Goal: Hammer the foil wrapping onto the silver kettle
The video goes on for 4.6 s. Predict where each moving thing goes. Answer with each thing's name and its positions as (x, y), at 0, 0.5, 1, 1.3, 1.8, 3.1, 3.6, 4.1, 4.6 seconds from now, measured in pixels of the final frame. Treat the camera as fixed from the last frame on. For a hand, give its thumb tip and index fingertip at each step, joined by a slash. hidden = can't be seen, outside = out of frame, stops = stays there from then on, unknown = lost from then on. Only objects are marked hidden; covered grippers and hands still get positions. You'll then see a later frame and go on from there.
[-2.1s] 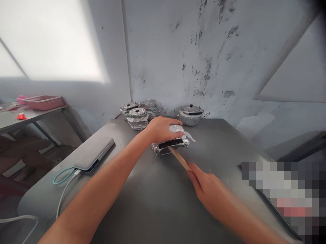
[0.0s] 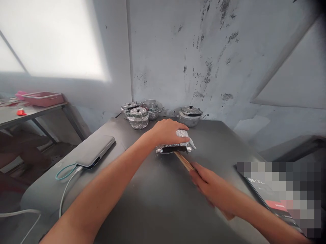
wooden-handled hammer: (189, 167) (189, 167) (183, 161) (183, 161) (183, 157) (181, 159) (182, 160) (185, 163) (182, 161)
left hand: (189, 139)/(189, 131) (183, 142)/(185, 129) (189, 136)/(185, 128) stops
right hand: (191, 169)/(190, 178) (186, 162)/(185, 174) (185, 162)/(181, 165) (185, 164)/(178, 155) (185, 160)/(177, 151) (184, 161)/(178, 152) (184, 163)/(178, 161) (180, 152)/(181, 166) (182, 160)/(184, 171)

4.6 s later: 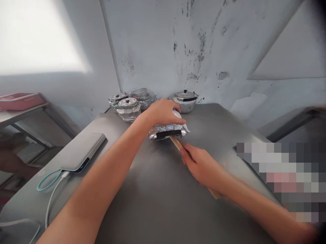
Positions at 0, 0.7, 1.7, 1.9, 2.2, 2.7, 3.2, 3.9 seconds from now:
right hand: (181, 150)/(184, 161) (183, 152)/(173, 139) (184, 154)/(175, 136) (184, 153)/(175, 135) (184, 152)/(174, 136) (183, 153)/(173, 136) (183, 151)/(174, 133) (182, 153)/(173, 137)

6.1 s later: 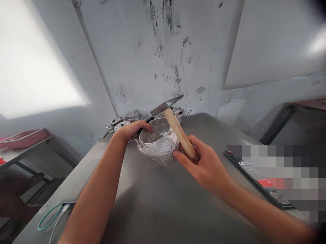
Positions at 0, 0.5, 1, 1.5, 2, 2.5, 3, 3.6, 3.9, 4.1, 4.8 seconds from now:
silver foil-wrapped kettle: (158, 140) (146, 133) (146, 145) (151, 144) (153, 148) (151, 148) (151, 148) (149, 145) (153, 146) (152, 145) (150, 145)
wooden-handled hammer: (184, 141) (176, 148) (177, 155) (176, 163) (177, 166) (178, 169) (177, 167) (172, 166) (170, 166) (169, 166) (167, 165)
left hand: (152, 131)/(152, 133) (146, 131)/(150, 118) (158, 145)/(155, 128) (166, 137)/(165, 132) (167, 143)/(170, 135) (161, 142)/(167, 135) (161, 139)/(166, 138) (161, 136)/(160, 130) (164, 156)/(164, 129) (161, 153)/(160, 126) (160, 151)/(159, 128)
right hand: (175, 152)/(185, 156) (178, 152)/(193, 160) (180, 157)/(186, 166) (175, 165)/(182, 174) (174, 166)/(173, 172) (174, 165)/(182, 179) (171, 167)/(173, 167) (171, 167)/(163, 158) (171, 168)/(162, 160) (171, 168)/(162, 160) (169, 169)/(161, 155)

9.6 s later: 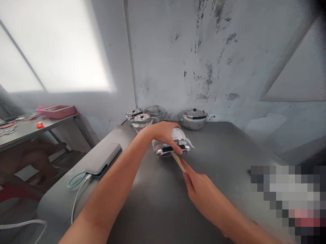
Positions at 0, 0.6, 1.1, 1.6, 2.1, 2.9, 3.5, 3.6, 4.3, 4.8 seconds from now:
left hand: (180, 153)/(181, 128) (181, 153)/(182, 129) (180, 152)/(181, 128) (181, 153)/(181, 128) (179, 151)/(182, 128) (180, 152)/(182, 128) (180, 152)/(182, 128) (180, 152)/(182, 128) (168, 149)/(172, 126) (169, 151)/(175, 127)

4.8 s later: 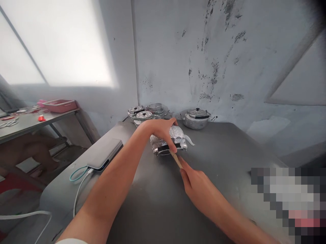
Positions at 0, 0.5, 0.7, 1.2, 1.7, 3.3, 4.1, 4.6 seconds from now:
silver foil-wrapped kettle: (168, 140) (169, 140) (169, 140) (169, 140) (170, 140) (180, 153) (183, 156) (180, 155)
wooden-handled hammer: (180, 165) (180, 165) (180, 164) (182, 164) (183, 164) (218, 155) stops
left hand: (173, 149)/(178, 125) (174, 150)/(179, 125) (175, 150)/(179, 125) (176, 150)/(179, 126) (175, 149)/(179, 125) (177, 129)/(179, 131) unknown
right hand: (184, 170)/(179, 156) (183, 169)/(178, 154) (184, 170)/(179, 154) (184, 169)/(180, 154) (186, 169)/(181, 156) (202, 163)/(210, 167) (205, 161)/(212, 166) (203, 161)/(210, 165)

